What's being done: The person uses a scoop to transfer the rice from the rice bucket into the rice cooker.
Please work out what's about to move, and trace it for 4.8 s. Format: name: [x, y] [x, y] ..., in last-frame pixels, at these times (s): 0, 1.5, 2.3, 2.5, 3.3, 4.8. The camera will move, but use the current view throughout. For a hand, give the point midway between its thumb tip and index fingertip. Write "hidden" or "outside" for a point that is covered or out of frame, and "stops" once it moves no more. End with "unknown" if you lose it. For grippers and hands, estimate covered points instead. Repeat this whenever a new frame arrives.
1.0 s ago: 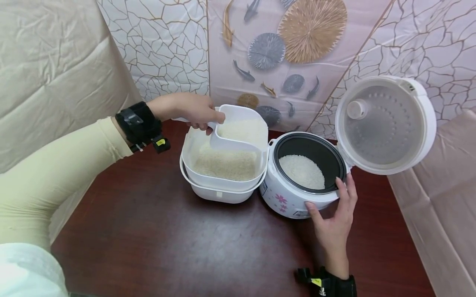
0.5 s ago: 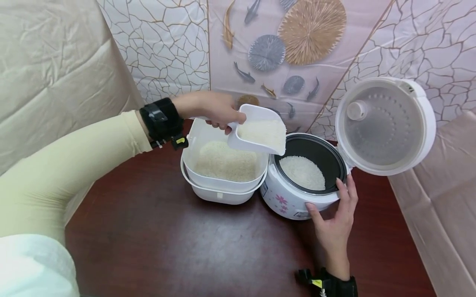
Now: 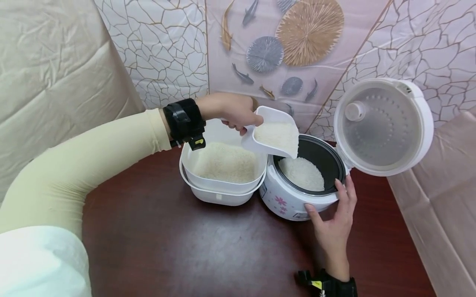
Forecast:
white plastic rice scoop: [273, 134] [281, 139] [286, 139] [287, 138] [289, 137] [291, 140]
left hand: [256, 126] [266, 133] [271, 134] [272, 134] [274, 133] [281, 133]

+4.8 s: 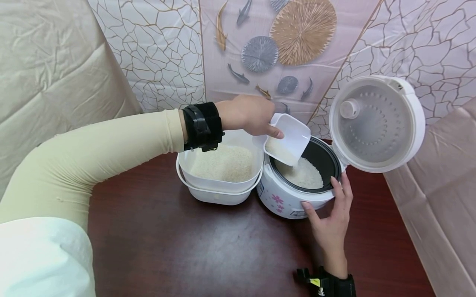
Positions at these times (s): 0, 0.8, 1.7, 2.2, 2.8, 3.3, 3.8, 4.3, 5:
white plastic rice scoop: [286, 139] [291, 143] [297, 144] [299, 137] [246, 114] [221, 137] [233, 146] [236, 155] [233, 157]
left hand: [276, 132] [282, 136] [283, 148] [280, 137] [220, 105] [217, 135] [228, 132] [235, 136] [241, 138]

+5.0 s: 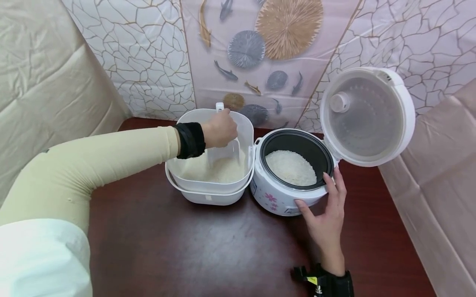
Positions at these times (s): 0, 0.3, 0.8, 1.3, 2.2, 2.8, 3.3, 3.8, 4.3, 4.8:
white plastic rice scoop: [224, 157] [223, 157] [221, 164] [220, 167] [219, 173] [219, 170] [218, 165] [219, 162] [216, 156] [214, 153]
left hand: [231, 136] [228, 139] [223, 148] [219, 152] [211, 162] [212, 154] [211, 148] [211, 144] [206, 138] [202, 136]

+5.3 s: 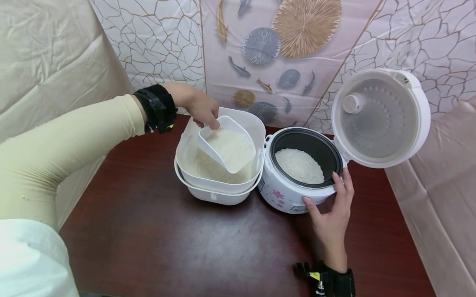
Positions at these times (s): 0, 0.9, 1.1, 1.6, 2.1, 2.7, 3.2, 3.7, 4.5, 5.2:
white plastic rice scoop: [227, 144] [255, 121] [266, 120] [283, 126] [284, 125] [282, 126] [282, 127] [281, 128] stops
left hand: [214, 127] [237, 107] [248, 106] [265, 111] [267, 111] [267, 112] [268, 112] [269, 114] [270, 114] [280, 113]

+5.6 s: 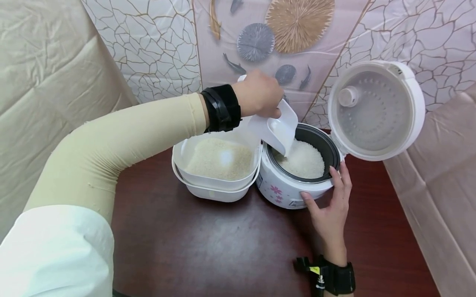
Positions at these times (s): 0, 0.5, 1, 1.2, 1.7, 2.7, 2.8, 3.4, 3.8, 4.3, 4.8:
white plastic rice scoop: [277, 129] [286, 134] [296, 142] [296, 136] [292, 135] [229, 124] [219, 128] [219, 155] [216, 158] [215, 158] [207, 161]
left hand: [276, 110] [283, 117] [286, 128] [282, 126] [277, 135] [210, 111] [209, 117] [219, 135] [216, 139] [214, 145] [211, 148]

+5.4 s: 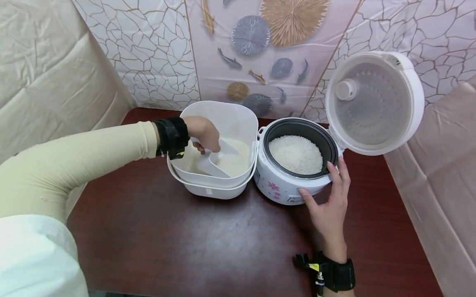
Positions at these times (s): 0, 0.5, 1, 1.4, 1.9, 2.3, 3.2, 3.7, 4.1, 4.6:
white plastic rice scoop: [216, 159] [225, 156] [223, 145] [219, 138] [218, 138] [219, 135] [249, 121] [272, 116] [277, 119] [276, 121]
left hand: [213, 149] [215, 145] [206, 139] [199, 134] [198, 133] [197, 130] [225, 117] [249, 112] [256, 116] [258, 117]

